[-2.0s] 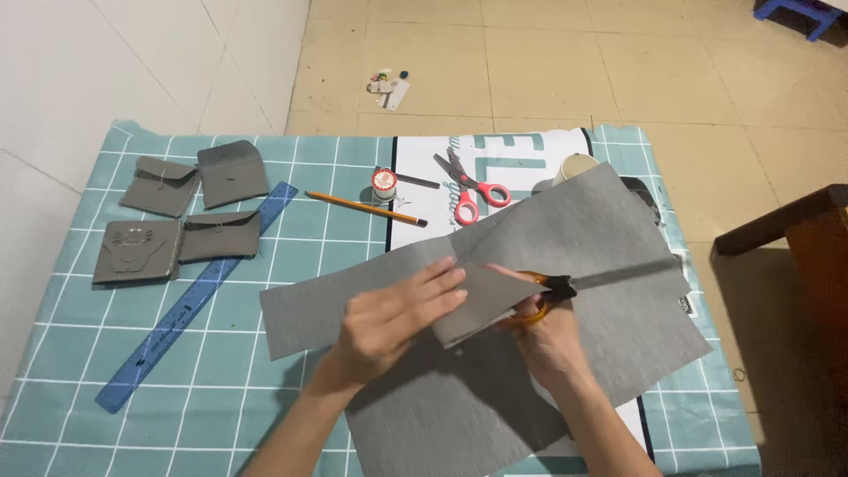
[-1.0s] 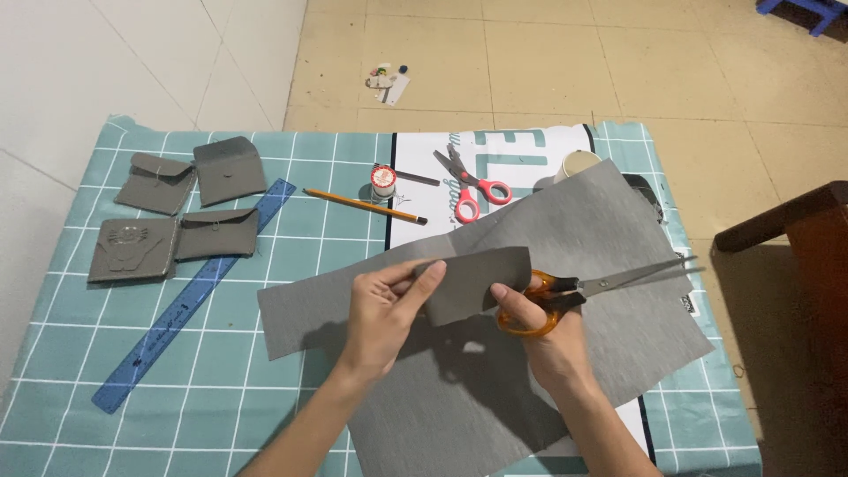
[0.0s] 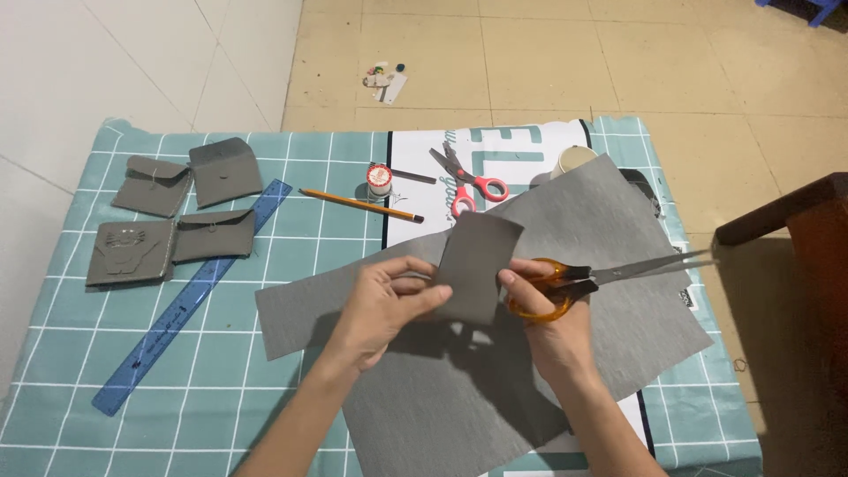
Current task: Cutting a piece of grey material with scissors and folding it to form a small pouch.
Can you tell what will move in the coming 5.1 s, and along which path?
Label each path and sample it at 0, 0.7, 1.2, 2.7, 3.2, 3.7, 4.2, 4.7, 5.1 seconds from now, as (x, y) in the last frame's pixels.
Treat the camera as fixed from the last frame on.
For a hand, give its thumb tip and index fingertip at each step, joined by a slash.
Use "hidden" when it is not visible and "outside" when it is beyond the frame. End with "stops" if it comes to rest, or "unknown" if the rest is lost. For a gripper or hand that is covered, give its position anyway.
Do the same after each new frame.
small grey material piece: (474, 268) (444, 264) (447, 267) (429, 255) (429, 256) (464, 288) (461, 273) (433, 264) (390, 243)
orange-handled scissors: (592, 277) (573, 282) (565, 281) (545, 279) (546, 279) (578, 287) (574, 278) (546, 276) (470, 316)
left hand: (450, 296)/(443, 275) (463, 270)/(458, 274) (467, 275)/(464, 282) (449, 257)/(445, 263) (446, 255)/(446, 266) (464, 306)/(457, 310) (467, 286)/(462, 273) (434, 280)/(432, 276) (391, 249)/(398, 249)
right hand: (500, 272)/(512, 266) (470, 287)/(484, 269) (466, 291)/(479, 280) (452, 299)/(464, 293) (454, 299)/(466, 293) (487, 279)/(495, 272) (486, 274)/(493, 273) (474, 283)/(466, 287) (480, 345)/(435, 353)

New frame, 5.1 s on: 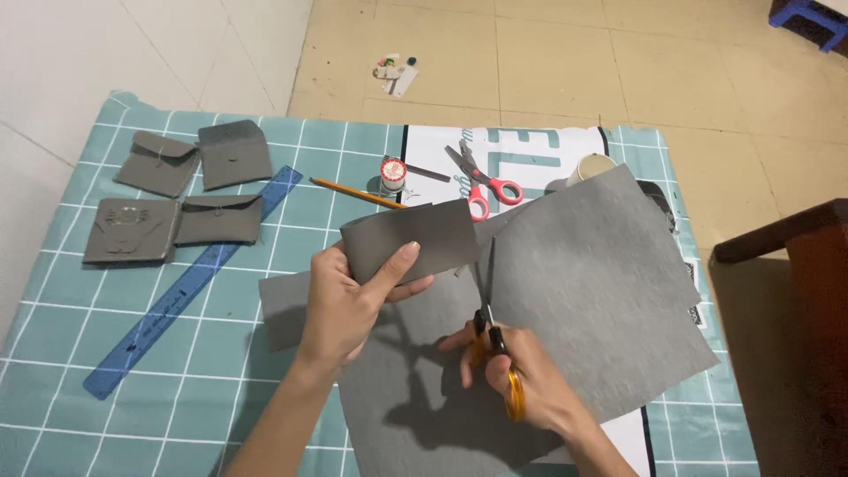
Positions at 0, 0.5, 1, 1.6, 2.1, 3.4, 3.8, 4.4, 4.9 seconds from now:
small grey material piece: (411, 241) (432, 252) (431, 254) (424, 250) (420, 249) (440, 262) (435, 258) (446, 315) (476, 316)
orange-handled scissors: (488, 322) (498, 314) (497, 315) (495, 310) (492, 310) (505, 302) (520, 299) (520, 307) (518, 329)
left hand: (413, 248)/(418, 248) (434, 259)/(425, 286) (434, 261)/(405, 294) (427, 257)/(421, 283) (424, 255)/(428, 246) (443, 269)/(447, 258) (439, 264)/(442, 254) (440, 305)/(462, 305) (461, 315)/(495, 332)
right hand: (501, 354)/(446, 356) (502, 345)/(445, 343) (503, 347)/(452, 349) (499, 344)/(454, 357) (483, 336)/(468, 369) (490, 326)/(474, 365) (502, 313)/(475, 350) (519, 341)/(532, 326) (491, 325)/(488, 332)

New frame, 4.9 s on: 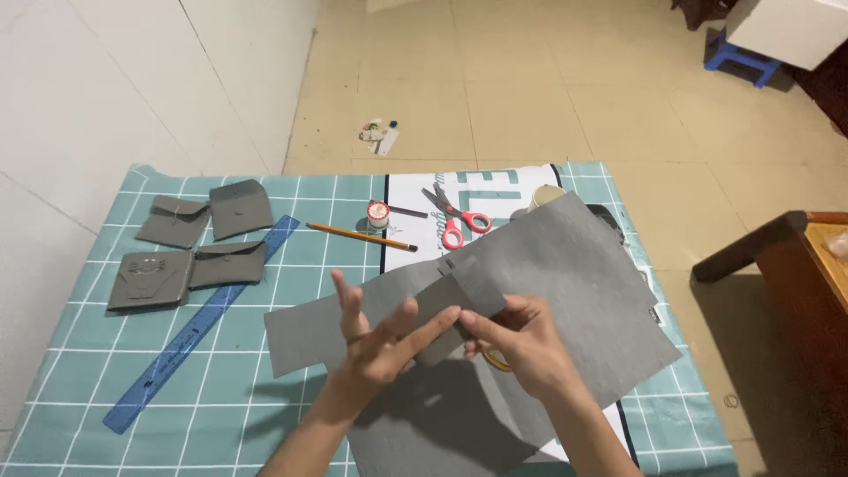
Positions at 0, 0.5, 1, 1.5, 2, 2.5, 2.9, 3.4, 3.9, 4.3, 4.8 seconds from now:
small grey material piece: (448, 311) (442, 271) (452, 278) (428, 254) (422, 266) (412, 261) (389, 275) (410, 286) (407, 286) (409, 278) (433, 262)
left hand: (436, 313)/(461, 318) (433, 286)/(435, 270) (437, 290)/(448, 285) (405, 274)/(400, 303) (418, 266)/(427, 265) (400, 273)/(380, 308) (388, 262)/(410, 257) (407, 275)/(432, 273) (407, 275)/(425, 284) (417, 274)/(434, 267) (424, 283)/(419, 289)
right hand: (461, 319)/(461, 327) (456, 277)/(459, 267) (464, 274)/(473, 288) (444, 285)/(448, 282) (440, 296)/(441, 296) (425, 296)/(421, 321) (412, 311)/(417, 341) (407, 327)/(410, 348) (404, 329)/(417, 363) (424, 301)/(441, 324) (444, 287)/(444, 291)

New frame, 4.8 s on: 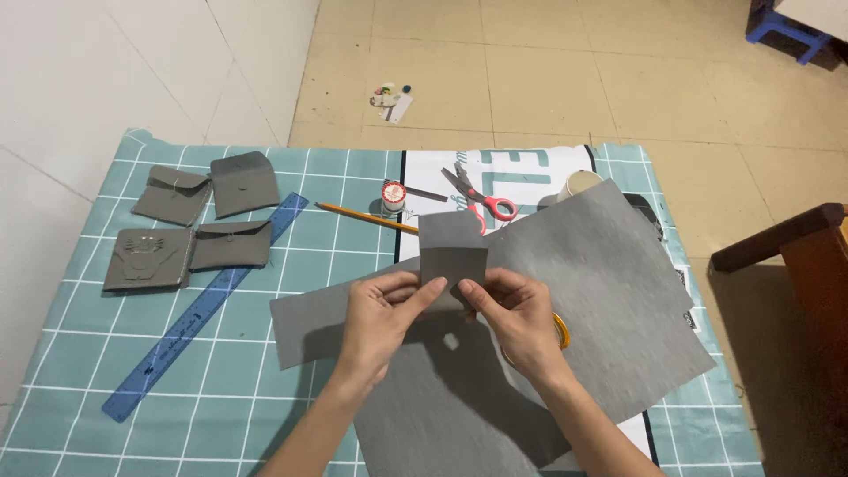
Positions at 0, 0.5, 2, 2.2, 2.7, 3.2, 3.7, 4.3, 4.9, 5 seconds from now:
small grey material piece: (452, 257) (453, 255) (464, 275) (462, 292) (463, 294) (457, 296) (447, 281) (455, 289) (456, 276) (458, 273)
left hand: (442, 283)/(435, 288) (448, 291)/(438, 261) (444, 294)/(442, 293) (450, 291)/(449, 285) (431, 282)/(448, 297) (454, 295)/(450, 284) (462, 286)/(457, 282) (458, 290)/(449, 276) (442, 281)/(436, 272) (438, 279)/(435, 272)
right hand: (462, 285)/(462, 289) (452, 295)/(456, 271) (469, 273)/(468, 244) (483, 283)/(481, 267) (496, 290)/(461, 281) (483, 275)/(471, 259) (477, 272)/(474, 265) (476, 279)/(484, 275) (488, 264)/(474, 257) (497, 267)/(479, 265)

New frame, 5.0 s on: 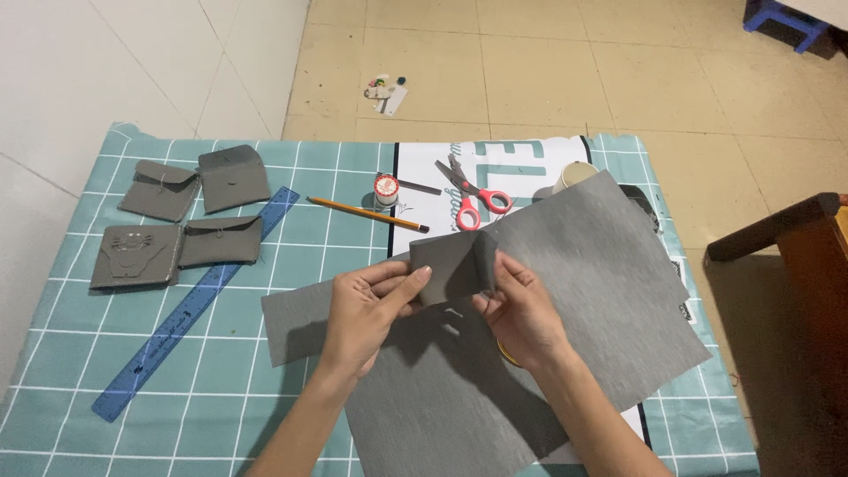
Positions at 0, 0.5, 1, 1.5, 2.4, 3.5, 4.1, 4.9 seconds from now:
small grey material piece: (452, 268) (449, 269) (460, 277) (466, 285) (461, 282) stops
left hand: (431, 274)/(428, 267) (433, 277)/(431, 268) (449, 285)/(446, 271) (453, 290)/(455, 279) (444, 281)/(458, 265) (432, 289)/(444, 283) (435, 279)/(443, 277) (443, 286)/(448, 277)
right hand: (492, 261)/(474, 259) (491, 260)/(468, 262) (450, 284)/(461, 268) (445, 299)/(478, 298) (477, 286)/(480, 264) (474, 276)/(477, 260) (472, 283)/(474, 283) (478, 269)/(476, 263)

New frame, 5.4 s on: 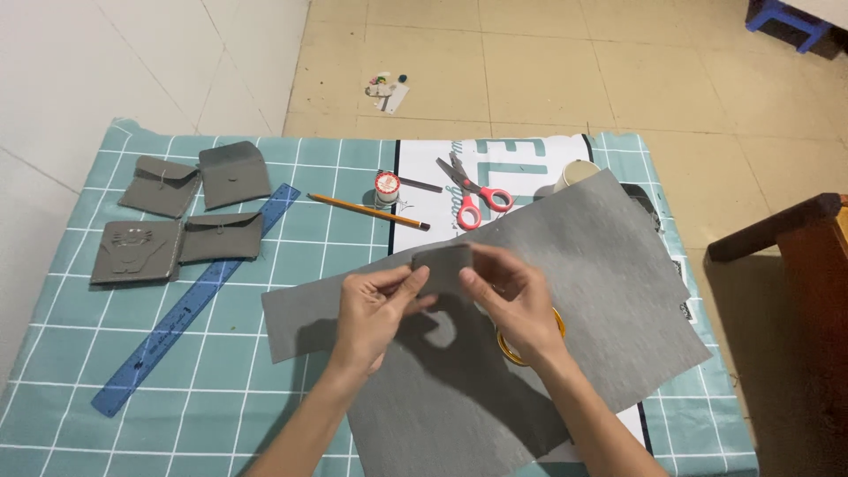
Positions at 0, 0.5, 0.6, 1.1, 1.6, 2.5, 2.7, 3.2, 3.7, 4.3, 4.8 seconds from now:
small grey material piece: (443, 270) (433, 263) (433, 259) (434, 262) (430, 269) (447, 282) (459, 289) (463, 282) (458, 282) (442, 285) (449, 292)
left hand: (426, 273)/(428, 273) (412, 260)/(397, 295) (412, 261)/(419, 264) (411, 258)/(418, 255) (415, 268)/(413, 262) (434, 285)/(439, 274) (442, 297)/(454, 285) (438, 291)/(448, 276) (428, 292)/(442, 277) (442, 288)/(445, 275) (446, 293)/(452, 284)
right hand: (456, 275)/(461, 247) (452, 283)/(451, 305) (449, 281)/(449, 285) (454, 268)/(446, 297) (451, 277)/(440, 282) (450, 285)/(454, 260) (466, 289)/(471, 275) (459, 290)/(472, 257) (465, 283)/(468, 283) (468, 282)/(466, 286) (481, 272)/(473, 281)

